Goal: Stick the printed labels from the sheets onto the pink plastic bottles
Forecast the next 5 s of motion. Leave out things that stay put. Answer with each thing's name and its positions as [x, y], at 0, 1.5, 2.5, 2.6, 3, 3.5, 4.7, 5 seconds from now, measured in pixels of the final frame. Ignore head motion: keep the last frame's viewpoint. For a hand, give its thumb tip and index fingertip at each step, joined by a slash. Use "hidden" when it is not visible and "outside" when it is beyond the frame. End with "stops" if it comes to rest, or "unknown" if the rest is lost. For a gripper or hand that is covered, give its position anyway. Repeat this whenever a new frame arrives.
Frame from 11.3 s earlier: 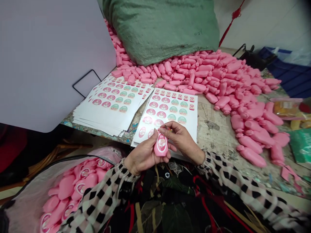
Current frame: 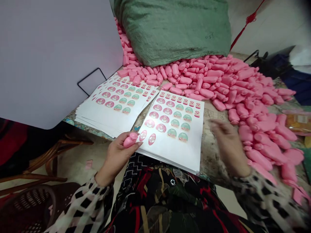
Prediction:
pink plastic bottle: [130, 140] [153, 161] [151, 162] [148, 165] [150, 148] [161, 145] [166, 158] [164, 160]
oval pink label: [152, 138] [152, 138] [161, 135] [166, 136] [166, 138] [163, 145] [167, 157] [164, 159]
left hand: [141, 143]/[138, 136] [149, 161]/[159, 147] [147, 163]/[158, 149] [145, 164]/[154, 151] [146, 132]/[158, 138] [158, 128]/[170, 135] [179, 159]/[177, 151] [176, 159]/[174, 157]

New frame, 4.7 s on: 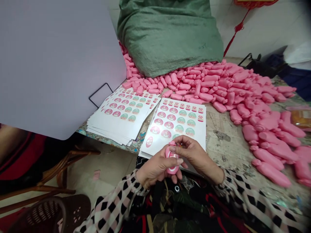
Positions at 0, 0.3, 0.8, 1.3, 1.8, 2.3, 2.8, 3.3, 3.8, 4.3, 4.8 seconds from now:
pink plastic bottle: [172, 160] [169, 162] [181, 162] [214, 159] [221, 154] stops
pink plastic bottle: hidden hidden hidden hidden hidden [200, 130] [138, 158] [151, 160] [152, 161] stops
oval pink label: [172, 159] [170, 161] [182, 162] [216, 158] [221, 154] stops
left hand: [183, 160]/[182, 152] [180, 159]/[179, 159] [181, 165]/[182, 162] [158, 151]/[159, 147] [160, 154]/[161, 150] [158, 148]/[167, 150] [150, 162]/[146, 156] [152, 159]/[153, 147] [151, 161]/[154, 147] [152, 161]/[156, 146] [151, 161]/[155, 145]
right hand: [170, 147]/[173, 145] [171, 152]/[172, 147] [187, 152]/[188, 150] [220, 149]/[219, 151] [258, 125]/[266, 123] [219, 137]/[213, 128] [164, 139]/[160, 138] [157, 136]/[158, 137] [157, 139]/[157, 140] [155, 141]/[157, 143] [153, 140]/[157, 142]

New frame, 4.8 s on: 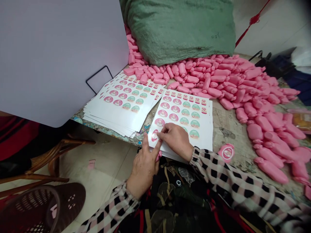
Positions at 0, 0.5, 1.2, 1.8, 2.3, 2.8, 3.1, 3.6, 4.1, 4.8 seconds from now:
pink plastic bottle: [159, 155] [158, 156] [169, 145] [179, 143] [182, 144] [188, 151] [193, 151] [194, 146] [192, 140] [198, 144]
oval pink label: [155, 135] [157, 133] [180, 140] [183, 145] [183, 145] [189, 152] [193, 153] [194, 146] [192, 140] [197, 145]
left hand: [156, 155]/[162, 138] [157, 155]/[161, 139] [165, 126]/[178, 131] [179, 124]/[191, 130] [182, 126]/[192, 130] [200, 158]/[197, 139] [202, 171]/[199, 137] [195, 147]/[198, 137] [195, 144]/[194, 131] [203, 149]/[197, 133]
right hand: [160, 133]/[163, 136] [160, 130]/[166, 132] [187, 138]/[190, 140] [190, 143]/[191, 144] [189, 143]/[190, 144] [195, 143]/[195, 135] [198, 141]/[194, 136] [202, 133]/[197, 132] [198, 155]/[193, 125] [208, 139]/[199, 127]

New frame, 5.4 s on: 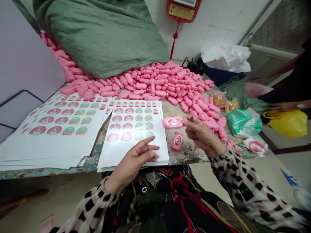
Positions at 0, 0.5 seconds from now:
pink plastic bottle: [173, 122] [174, 135]
oval pink label: [174, 122] [175, 134]
left hand: [155, 152]/[155, 138] [153, 156]/[156, 146]
right hand: [182, 124]/[184, 123] [182, 129]/[180, 133]

